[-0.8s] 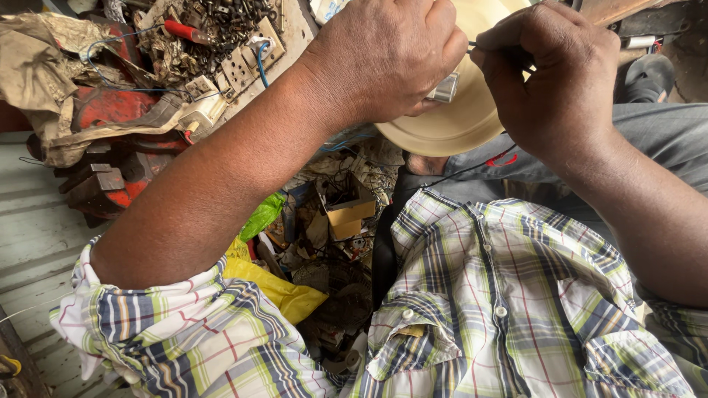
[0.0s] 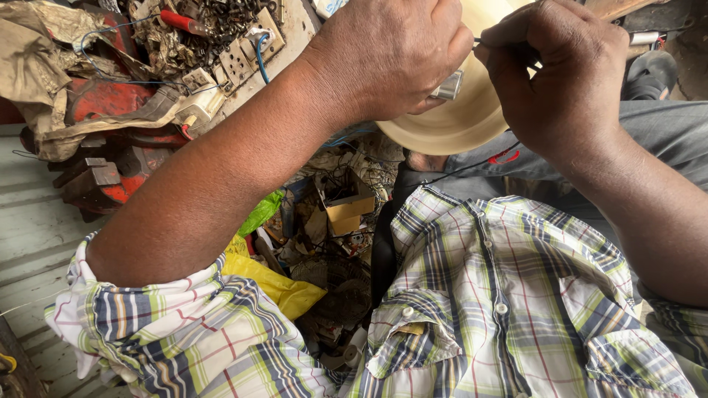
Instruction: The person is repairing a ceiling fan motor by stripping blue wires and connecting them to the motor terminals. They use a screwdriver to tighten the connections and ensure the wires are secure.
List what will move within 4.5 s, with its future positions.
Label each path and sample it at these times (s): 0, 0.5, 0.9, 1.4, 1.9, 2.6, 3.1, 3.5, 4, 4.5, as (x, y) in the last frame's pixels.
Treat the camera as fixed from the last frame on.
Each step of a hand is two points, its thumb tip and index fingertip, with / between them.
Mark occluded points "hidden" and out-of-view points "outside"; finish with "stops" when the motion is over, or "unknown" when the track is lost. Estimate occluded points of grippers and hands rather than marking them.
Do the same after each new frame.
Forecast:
left hand: (437, 68)/(427, 40) (438, 74)/(429, 40) (442, 79)/(425, 44) (439, 79)/(426, 45) (439, 82)/(426, 46) (439, 86)/(428, 44) (443, 90)/(428, 45) (446, 89)/(425, 46) (437, 85)/(426, 45) (441, 91)/(428, 45)

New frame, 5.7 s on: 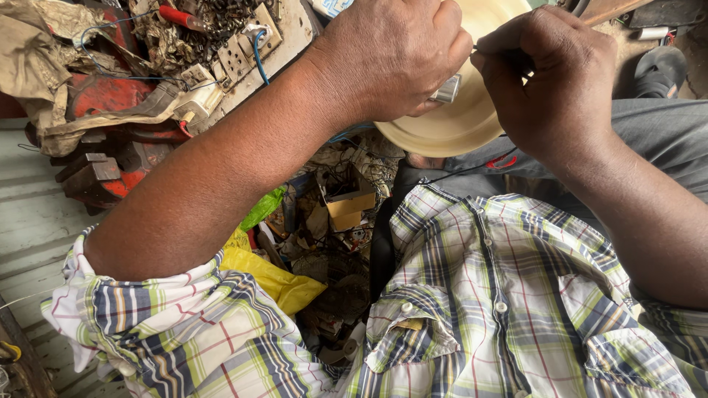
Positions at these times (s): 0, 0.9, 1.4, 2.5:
cream round ceiling fan motor: (455, 77) (457, 78) (476, 70) outside
pair of thin dark electrical lead wires: (518, 59) (547, 59) outside outside
left hand: (441, 85)/(424, 40) (435, 90)/(424, 42) (460, 81)/(429, 43) outside
right hand: (490, 51)/(498, 63) (526, 54)/(531, 60) outside outside

